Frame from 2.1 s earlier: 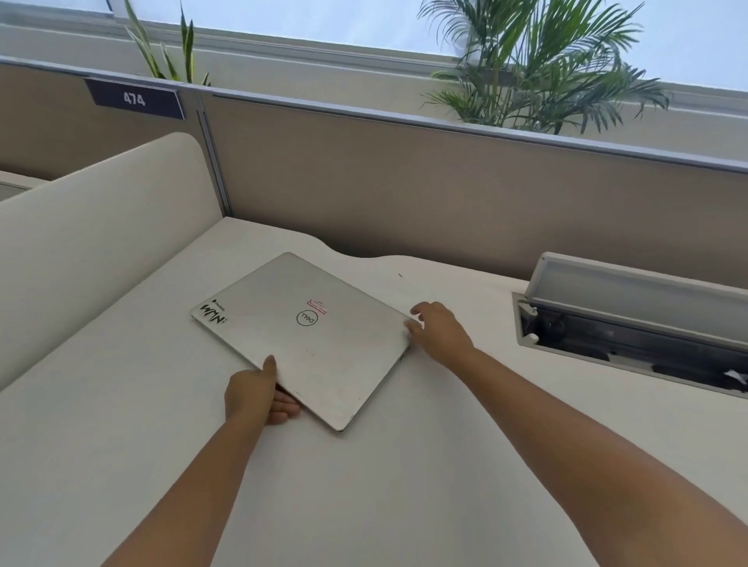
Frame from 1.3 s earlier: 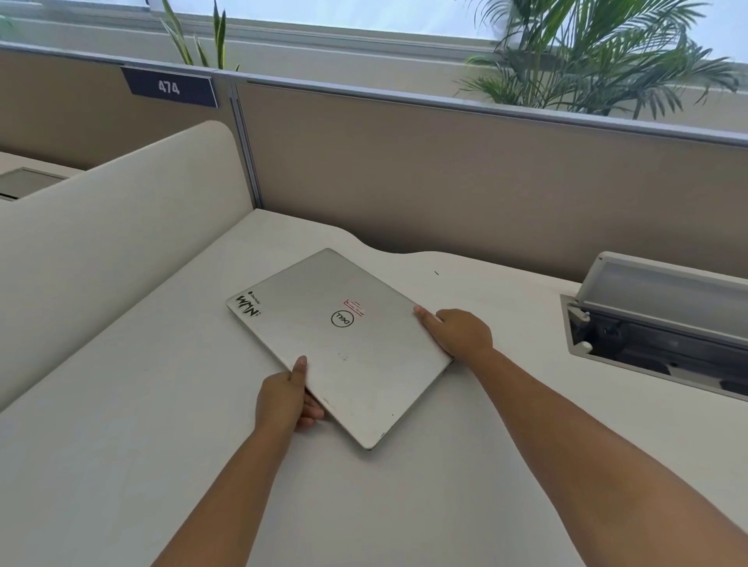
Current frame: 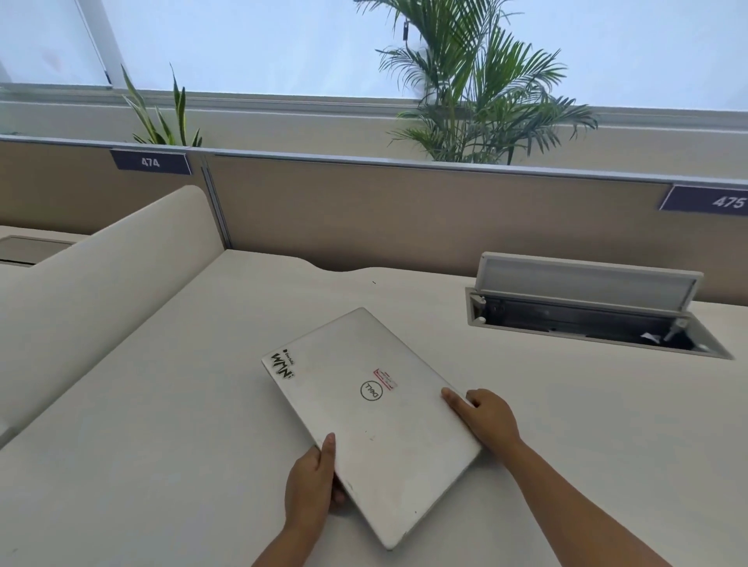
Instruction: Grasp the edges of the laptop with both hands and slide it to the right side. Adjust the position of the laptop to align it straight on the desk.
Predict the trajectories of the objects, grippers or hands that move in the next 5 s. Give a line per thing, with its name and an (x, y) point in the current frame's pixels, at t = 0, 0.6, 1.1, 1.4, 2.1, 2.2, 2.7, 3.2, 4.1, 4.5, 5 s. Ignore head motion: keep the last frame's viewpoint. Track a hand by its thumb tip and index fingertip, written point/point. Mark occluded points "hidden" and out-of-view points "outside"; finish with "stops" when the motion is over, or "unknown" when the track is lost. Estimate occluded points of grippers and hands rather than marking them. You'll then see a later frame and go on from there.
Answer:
silver Dell laptop: (373, 408) (415, 469) (414, 478) (415, 483) (417, 485) (417, 484) (416, 483) (419, 485) (418, 481) stops
left hand: (330, 435)/(337, 473) (373, 507)/(375, 560) (376, 519)/outside (381, 527)/outside (389, 534)/outside (390, 534)/outside (392, 535)/outside (398, 554)/outside (353, 411)/(324, 387) (354, 416)/(329, 397) (344, 404)/(336, 405)
right hand: (445, 389)/(480, 412) (499, 442)/(541, 474) (500, 443)/(543, 475) (501, 444)/(543, 476) (509, 442)/(542, 477) (508, 440)/(541, 477) (515, 441)/(528, 459) (541, 513)/(560, 485) (510, 540)/(551, 519) (523, 553)/(525, 548) (527, 533)/(533, 533)

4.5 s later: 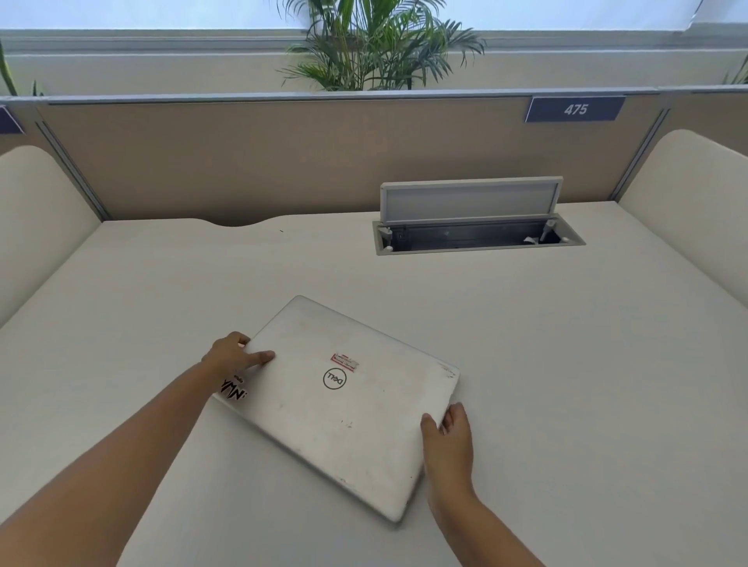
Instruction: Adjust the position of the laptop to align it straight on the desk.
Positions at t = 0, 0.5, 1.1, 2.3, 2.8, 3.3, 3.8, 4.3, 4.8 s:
silver Dell laptop: (338, 394) (334, 393) (333, 389) (355, 361) stops
left hand: (273, 355)/(248, 345) (261, 346)/(255, 350) (252, 351)/(241, 365) (259, 366)/(260, 383) (258, 367)/(256, 389) (256, 368)/(256, 393) (257, 371)/(258, 388) (252, 375)/(257, 387) (245, 376)/(253, 383)
right hand: (426, 421)/(427, 417) (429, 406)/(434, 404) (438, 389)/(434, 388) (436, 318)/(439, 317) (436, 314)/(440, 318) (439, 323)/(444, 322) (434, 331)/(444, 325) stops

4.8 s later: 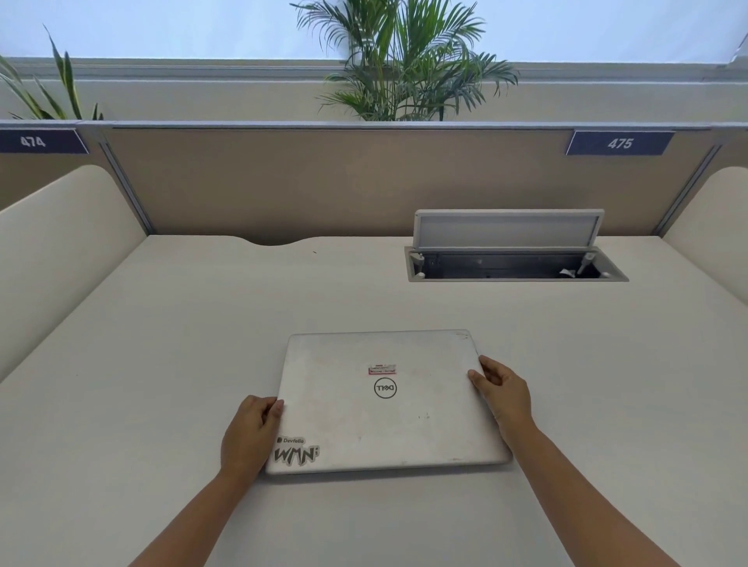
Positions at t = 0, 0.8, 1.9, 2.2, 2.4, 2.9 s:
left hand: (276, 400)/(282, 408) (276, 403)/(282, 403) (335, 436)/(319, 405) (353, 468)/(342, 425) (351, 465)/(340, 425) (355, 458)/(341, 423)
right hand: (470, 372)/(480, 358) (472, 374)/(480, 359) (414, 465)/(413, 415) (412, 469)/(411, 422) (410, 469)/(405, 414) (413, 461)/(407, 409)

